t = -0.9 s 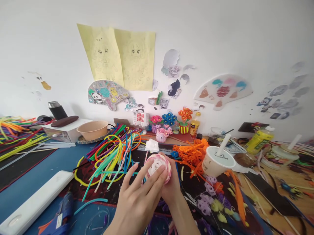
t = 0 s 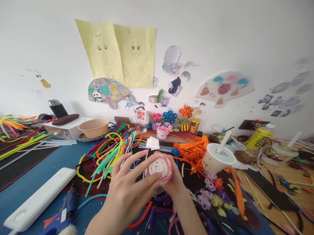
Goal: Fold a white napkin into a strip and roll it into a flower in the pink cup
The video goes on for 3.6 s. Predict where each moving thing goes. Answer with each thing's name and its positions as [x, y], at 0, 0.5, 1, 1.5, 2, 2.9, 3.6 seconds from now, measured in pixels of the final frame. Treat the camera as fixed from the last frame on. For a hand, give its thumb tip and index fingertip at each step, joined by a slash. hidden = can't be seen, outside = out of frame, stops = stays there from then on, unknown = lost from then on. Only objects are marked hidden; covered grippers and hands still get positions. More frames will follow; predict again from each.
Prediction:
left hand: [155, 177]/[164, 176] [157, 177]/[162, 178] [155, 178]/[160, 181] [156, 175]/[162, 174] [154, 175]/[157, 172] [165, 180]/[160, 169] [164, 175]/[159, 172]

